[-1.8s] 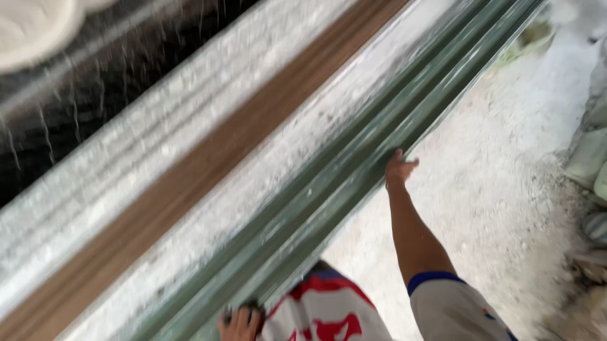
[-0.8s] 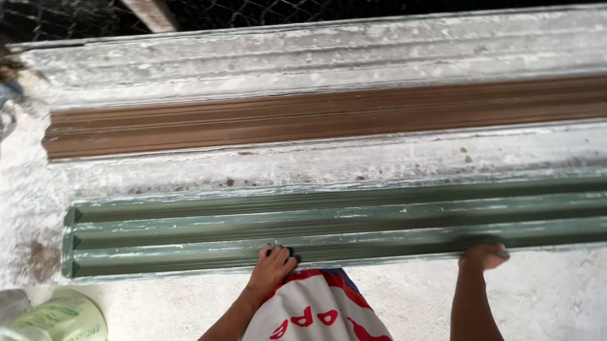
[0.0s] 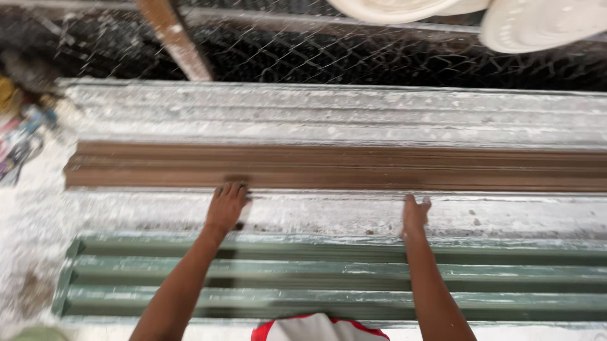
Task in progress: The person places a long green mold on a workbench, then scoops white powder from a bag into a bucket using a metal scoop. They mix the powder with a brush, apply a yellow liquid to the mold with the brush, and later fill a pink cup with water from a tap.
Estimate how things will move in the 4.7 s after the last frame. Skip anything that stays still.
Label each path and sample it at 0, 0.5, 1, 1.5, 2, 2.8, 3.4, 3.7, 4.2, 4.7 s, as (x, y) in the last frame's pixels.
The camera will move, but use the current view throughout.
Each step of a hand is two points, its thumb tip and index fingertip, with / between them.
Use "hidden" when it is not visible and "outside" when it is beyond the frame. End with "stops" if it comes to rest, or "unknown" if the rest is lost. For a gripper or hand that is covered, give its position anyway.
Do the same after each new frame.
long brown mold with grey back: (332, 168) (352, 150) (367, 89) (348, 92) (333, 95) stops
orange plastic bucket: hidden hidden hidden hidden hidden (14, 253) (14, 253) (14, 253) (14, 253) outside
left hand: (248, 202)/(243, 190) (233, 201)/(241, 190) (228, 122)/(224, 105) (229, 89)/(226, 66) (312, 235)/(307, 218) (158, 308)/(142, 295) (120, 314)/(112, 308) outside outside outside
right hand: (406, 198)/(426, 200) (420, 168)/(417, 167) (439, 95)/(453, 105) (446, 74)/(442, 79) (374, 211)/(370, 205) (318, 285)/(315, 276) (206, 255)/(206, 253) (19, 312)/(21, 302) outside outside

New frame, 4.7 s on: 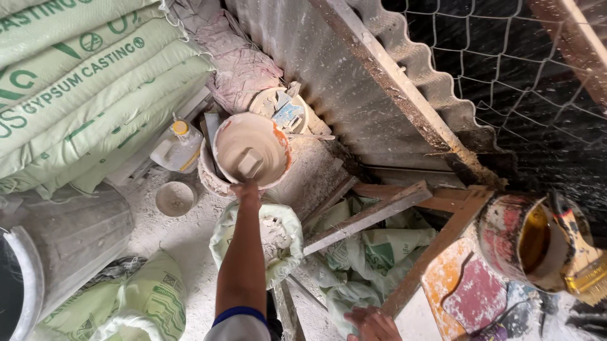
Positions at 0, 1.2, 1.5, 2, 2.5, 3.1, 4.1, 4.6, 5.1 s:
orange plastic bucket: (251, 152) outside outside outside outside (427, 329) (416, 312) (403, 319) (407, 295)
rectangular metal scoop: (249, 163) (409, 329) (417, 330) outside outside outside outside stops
left hand: (252, 171)/(241, 174) outside outside outside outside (418, 325)/(396, 294) outside/(442, 313) outside/(376, 326) (439, 271)/(406, 234)
right hand: (350, 330)/(351, 314) outside outside outside (525, 337)/(535, 308) (501, 336)/(531, 322) (480, 318)/(502, 299) (480, 313)/(478, 287) outside/(471, 316)

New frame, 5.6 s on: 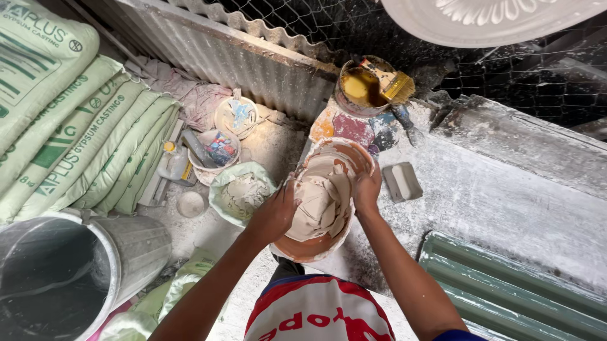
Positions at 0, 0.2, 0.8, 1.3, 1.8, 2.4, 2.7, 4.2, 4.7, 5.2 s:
orange plastic bucket: (322, 201) (324, 201) (330, 212) (351, 214) (360, 258) (337, 224) (354, 249) (365, 268) (349, 263) (339, 258)
putty knife with purple and yellow handle: (368, 176) (368, 176) (368, 176) (368, 176) (368, 176) (368, 176) (368, 176) (338, 272) (335, 272) (346, 293)
left hand: (299, 203)/(292, 179) (291, 202)/(288, 182) (277, 202)/(275, 191) (279, 201)/(296, 199) (288, 206)/(304, 204) (278, 208)/(301, 204) (310, 221)/(310, 210) (351, 290)/(333, 270) (349, 280)/(339, 270) (347, 300)/(335, 274)
right hand: (360, 174)/(363, 151) (370, 174)/(373, 154) (384, 204)/(372, 211) (390, 216)/(372, 215) (392, 221)/(372, 217) (383, 211)/(365, 207) (410, 232)/(391, 225) (381, 216)/(379, 209) (359, 208)/(357, 201) (357, 208)/(353, 198)

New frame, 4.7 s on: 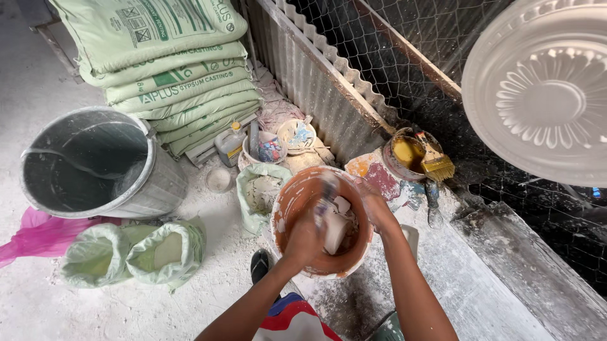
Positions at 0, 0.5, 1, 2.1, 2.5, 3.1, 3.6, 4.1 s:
orange plastic bucket: (322, 223) (316, 215) (293, 201) (277, 197) (271, 199) (274, 192) (284, 190) (288, 204)
putty knife with purple and yellow handle: (324, 201) (334, 207) (264, 161) (235, 202) (251, 157) hidden hidden hidden
left hand: (325, 223)/(318, 216) (322, 228)/(320, 207) (241, 179)/(246, 172) (209, 186)/(216, 182) (220, 179)/(222, 172) (309, 215)/(308, 212) (285, 173)/(286, 161) (283, 190)/(279, 179)
right hand: (358, 178)/(355, 178) (357, 177)/(353, 174) (322, 163)/(319, 157) (302, 155)/(299, 152) (292, 161)/(291, 159) (289, 157)/(288, 148) (293, 153)/(291, 148) (289, 163)/(289, 157)

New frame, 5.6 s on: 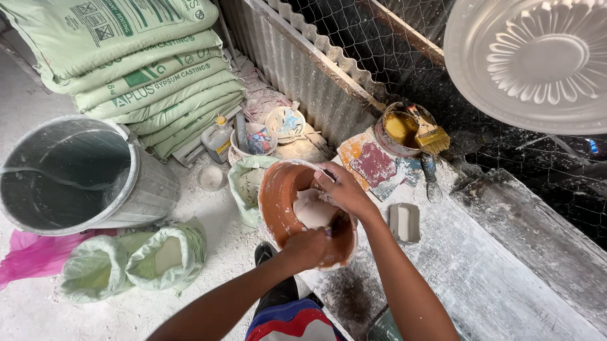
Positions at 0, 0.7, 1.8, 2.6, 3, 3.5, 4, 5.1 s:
orange plastic bucket: (307, 214) (308, 205) (377, 223) (246, 211) (258, 189) (273, 192) (357, 188) (346, 180)
putty knife with purple and yellow handle: (332, 225) hidden (314, 198) (333, 170) stops
left hand: (328, 241)/(319, 238) (320, 215)/(319, 216) (311, 220)/(311, 209) (197, 215)/(225, 208) (201, 198)/(223, 202) (224, 194)/(228, 185) (212, 171)/(218, 168) (237, 187)/(240, 181)
right hand: (317, 174)/(322, 165) (318, 167)/(318, 161) (418, 245)/(428, 223) (308, 189)/(299, 182) (301, 184)/(288, 181) (313, 200)/(300, 195) (400, 192)/(389, 179) (356, 185)/(363, 189)

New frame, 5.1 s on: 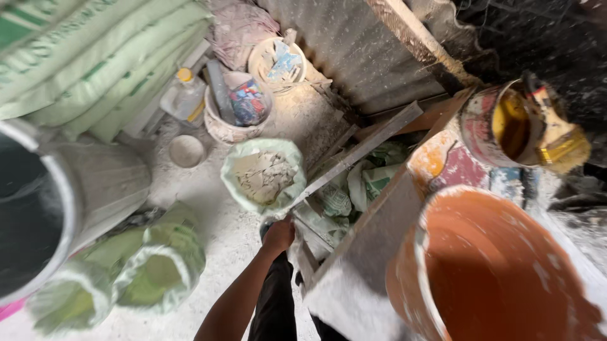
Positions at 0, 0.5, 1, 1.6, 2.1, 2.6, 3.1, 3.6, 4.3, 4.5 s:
orange plastic bucket: (493, 275) (497, 269) (501, 264) (431, 318) (378, 275) (300, 207) (327, 233) (496, 334) (501, 337) (475, 306)
putty knife with purple and yellow handle: (461, 248) (461, 248) (461, 248) (461, 248) (461, 248) (461, 248) (461, 248) (441, 241) (405, 228) (449, 271)
large dried plaster piece: hidden (292, 208) (281, 198) hidden hidden hidden hidden hidden hidden hidden
left hand: (292, 225)/(292, 214) (289, 206)/(288, 207) (269, 202)/(272, 203) (284, 230)/(280, 216) (311, 228)/(317, 213) outside/(308, 329) (325, 326)/(298, 243) (417, 263)/(436, 254) (387, 274)/(379, 246) (426, 300)/(433, 282)
right hand: (521, 295)/(534, 301) (491, 214)/(516, 210) (518, 273)/(555, 257) outside (481, 325)/(459, 287) (383, 208)/(357, 199) (431, 218)/(406, 205) outside outside/(585, 330) (530, 334)/(543, 273)

